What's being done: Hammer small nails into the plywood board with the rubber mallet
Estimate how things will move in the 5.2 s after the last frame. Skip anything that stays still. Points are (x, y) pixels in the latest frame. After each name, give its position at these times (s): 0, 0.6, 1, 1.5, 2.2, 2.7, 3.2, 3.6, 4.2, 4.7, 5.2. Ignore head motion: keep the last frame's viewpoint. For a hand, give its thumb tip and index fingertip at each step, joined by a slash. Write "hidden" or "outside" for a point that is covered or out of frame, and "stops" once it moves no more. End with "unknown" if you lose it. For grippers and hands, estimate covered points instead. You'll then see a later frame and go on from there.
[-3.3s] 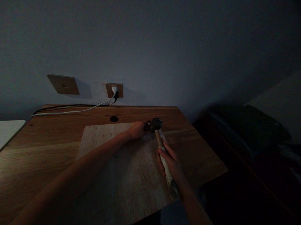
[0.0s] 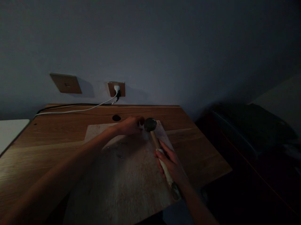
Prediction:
rubber mallet with pale handle: (159, 149) (160, 148) (160, 149) (159, 148) (153, 151) (153, 151) (153, 150) (153, 150) (151, 148) (146, 151) (146, 150)
left hand: (138, 131)/(143, 125) (130, 139)/(131, 136) (135, 129)/(140, 130) (136, 131)/(139, 131) (137, 132)/(140, 125) (133, 129)/(140, 124) (128, 140)/(132, 141) (127, 131)/(133, 130) (132, 133)/(136, 126) (130, 131)/(134, 123) (125, 134)/(129, 127)
right hand: (157, 151)/(156, 140) (158, 150)/(157, 138) (159, 150)/(157, 139) (159, 151)/(157, 139) (151, 153)/(150, 140) (151, 152)/(148, 141) (152, 152)/(151, 140) (152, 152)/(151, 140) (148, 149)/(145, 139) (144, 152)/(143, 139) (144, 152)/(143, 140)

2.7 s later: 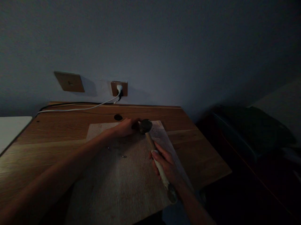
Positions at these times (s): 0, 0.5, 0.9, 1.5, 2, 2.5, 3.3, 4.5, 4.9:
rubber mallet with pale handle: (154, 151) (154, 150) (154, 150) (152, 148) (147, 150) (147, 150) (148, 149) (141, 150) (143, 150)
left hand: (135, 129)/(141, 124) (129, 140)/(133, 141) (129, 130)/(135, 130) (133, 132)/(137, 126) (131, 131)/(136, 123) (127, 133)/(130, 127) (122, 132)/(125, 134) (122, 131)/(127, 125) (114, 150)/(119, 150)
right hand: (152, 152)/(150, 140) (153, 152)/(152, 140) (153, 152)/(152, 140) (150, 149)/(146, 139) (145, 152)/(144, 139) (145, 151)/(144, 140) (146, 150)/(144, 140) (139, 151)/(138, 139) (141, 151)/(140, 140)

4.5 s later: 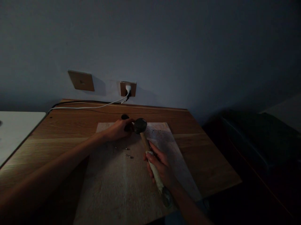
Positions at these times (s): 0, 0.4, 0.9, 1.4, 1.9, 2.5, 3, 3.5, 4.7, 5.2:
rubber mallet with pale handle: (149, 152) (150, 151) (150, 151) (150, 151) (149, 152) (142, 152) (142, 153) (143, 153) (136, 153) (145, 148)
left hand: (130, 131)/(134, 125) (121, 149)/(126, 149) (124, 130)/(126, 128) (124, 132)/(129, 131) (126, 133)/(130, 133) (125, 132)/(130, 124) (113, 148)/(119, 142) (117, 133)/(120, 134) (118, 133)/(125, 123) (125, 158)/(129, 153)
right hand: (147, 153)/(145, 140) (148, 152)/(147, 141) (149, 152)/(147, 140) (148, 153)/(146, 141) (148, 153)/(145, 141) (141, 154)/(139, 140) (140, 154)/(138, 142) (141, 154)/(141, 141) (134, 154)/(131, 141) (142, 148)/(142, 138)

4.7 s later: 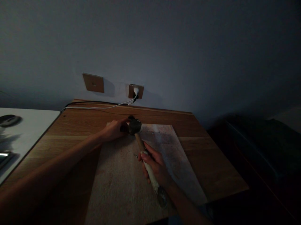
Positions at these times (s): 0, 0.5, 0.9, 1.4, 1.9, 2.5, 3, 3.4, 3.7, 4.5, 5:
rubber mallet with pale handle: (143, 153) (152, 148) (151, 148) (150, 149) (140, 151) (136, 152) (156, 157) (163, 171) (160, 172) (157, 176) (157, 176)
plywood board: (143, 167) (143, 167) (143, 167) (143, 167) (143, 167) (143, 167) (143, 167) (143, 167) (143, 167) (162, 160) (196, 153)
small metal nail: (127, 127) (127, 133) stops
small metal nail: hidden hidden (126, 136) (122, 131) (122, 129) (121, 129) (126, 131) (130, 132) stops
left hand: (125, 133)/(132, 123) (132, 157)/(136, 153) (127, 140)/(131, 140) (119, 134)/(123, 133) (120, 133)/(125, 128) (119, 133)/(124, 126) (121, 136)/(126, 127) (121, 130)/(122, 123) (118, 123)/(117, 119) (139, 176)/(141, 165) (181, 180)/(185, 170)
right hand: (142, 154)/(139, 141) (149, 148)/(149, 138) (149, 149)/(145, 142) (148, 150)/(145, 141) (138, 153)/(135, 142) (133, 155)/(132, 141) (155, 158)/(151, 149) (161, 172)/(158, 174) (158, 181)/(153, 168) (210, 176)/(205, 168) (239, 172)/(237, 164)

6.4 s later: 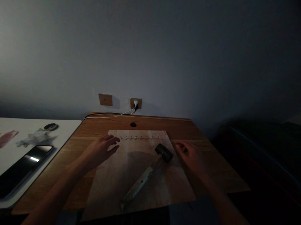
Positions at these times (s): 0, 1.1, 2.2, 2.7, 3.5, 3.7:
left hand: (117, 146)/(119, 143) (120, 134)/(123, 137) (128, 135)/(128, 138) stops
right hand: (178, 146)/(175, 145) (154, 136)/(154, 137) (146, 136)/(144, 138) (143, 135)/(140, 136) (139, 136)/(134, 138) (138, 136)/(134, 138)

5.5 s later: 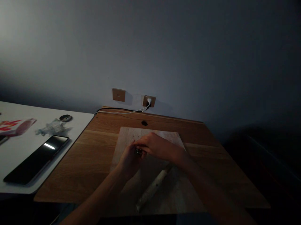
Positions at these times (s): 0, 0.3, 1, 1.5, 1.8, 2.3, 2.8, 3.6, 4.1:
rubber mallet with pale handle: (163, 174) (163, 174) (163, 174) (163, 174) (163, 174) (163, 174) (163, 174) (192, 179) (199, 167)
plywood board: (151, 162) (151, 162) (152, 163) (129, 155) (112, 155) (121, 154) (149, 164) (145, 166) (145, 166)
right hand: (138, 149)/(132, 150) (151, 142)/(146, 139) (196, 179)/(194, 169) (168, 176)/(165, 163) (151, 175)/(151, 160) (158, 171)/(159, 159) (191, 176)/(190, 167) (191, 176)/(186, 173) (199, 163)/(196, 158)

